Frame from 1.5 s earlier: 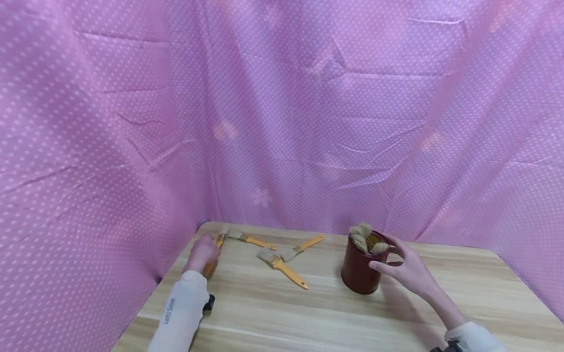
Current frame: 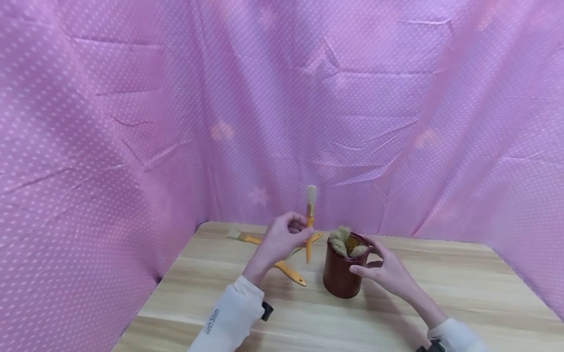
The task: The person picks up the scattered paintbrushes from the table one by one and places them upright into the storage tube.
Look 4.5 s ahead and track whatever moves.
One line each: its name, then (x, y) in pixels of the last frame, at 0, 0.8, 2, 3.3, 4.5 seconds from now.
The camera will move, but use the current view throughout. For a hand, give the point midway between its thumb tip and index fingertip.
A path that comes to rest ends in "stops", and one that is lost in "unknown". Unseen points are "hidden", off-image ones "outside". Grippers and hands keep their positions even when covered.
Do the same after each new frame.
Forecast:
narrow yellow-handled paintbrush: (310, 223) (347, 224) (354, 249) hidden hidden
narrow yellow-handled paintbrush: (301, 246) (301, 246) (301, 246) (311, 239) (321, 257)
brown cylindrical holder with handle: (345, 268) (346, 269) (345, 268) (350, 266) (366, 262)
left hand: (307, 228) (345, 228) (320, 233) (303, 243) (320, 260)
right hand: (350, 251) (351, 250) (352, 250) (355, 248) (374, 245)

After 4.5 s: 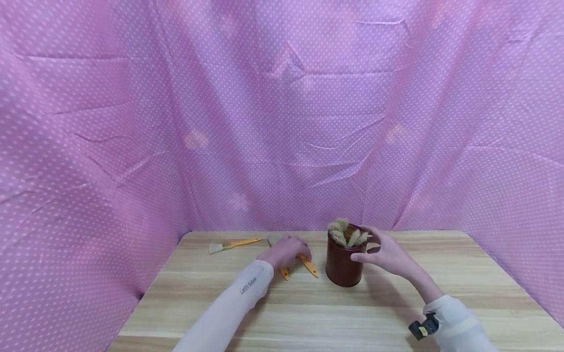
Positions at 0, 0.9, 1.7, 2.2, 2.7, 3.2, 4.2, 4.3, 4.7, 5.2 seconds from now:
narrow yellow-handled paintbrush: (301, 257) (305, 266) (302, 249) (321, 206) (350, 196) (355, 207) (378, 219) (378, 220) (381, 215) (377, 221)
left hand: (303, 261) (299, 264) (298, 254) (318, 216) (342, 205) (346, 213) (367, 220) (370, 221) (368, 211) (355, 210)

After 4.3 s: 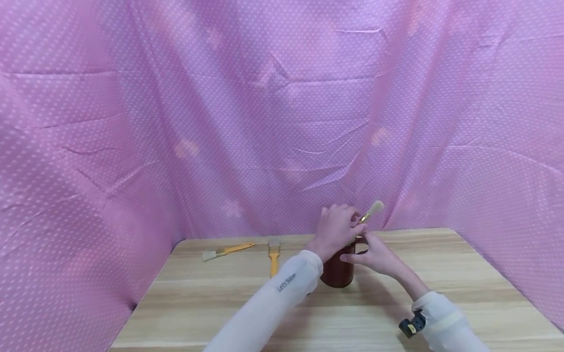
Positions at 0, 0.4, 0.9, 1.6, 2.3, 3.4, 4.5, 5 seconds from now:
narrow yellow-handled paintbrush: (360, 223) (359, 217) (355, 222) (350, 219) (349, 228) hidden hidden hidden
left hand: (359, 222) (356, 213) (343, 212) (348, 215) (347, 209) (271, 263) (267, 268) (273, 261)

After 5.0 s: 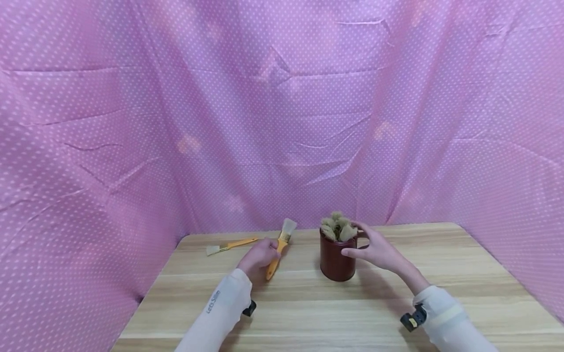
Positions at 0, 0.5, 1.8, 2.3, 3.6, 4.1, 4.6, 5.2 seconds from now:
wide yellow-handled paintbrush: (280, 248) (315, 222) (338, 227) stops
narrow yellow-handled paintbrush: (232, 244) (232, 244) (232, 244) (232, 244) (247, 241) (249, 249) (247, 254) (252, 240)
left hand: (275, 255) (310, 229) (329, 211) (308, 214) (259, 246) (251, 251) (243, 258) (249, 246)

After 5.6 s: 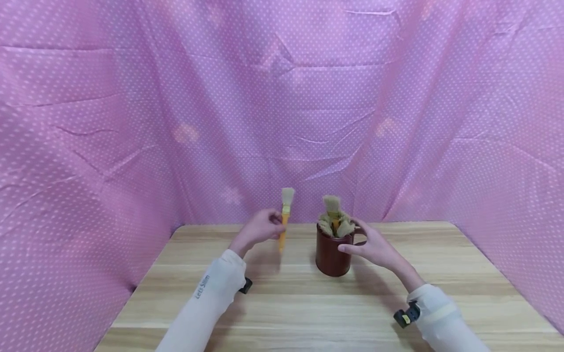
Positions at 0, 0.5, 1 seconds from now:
narrow yellow-handled paintbrush: (285, 219) (329, 200) (338, 208)
left hand: (281, 226) (324, 205) (330, 211)

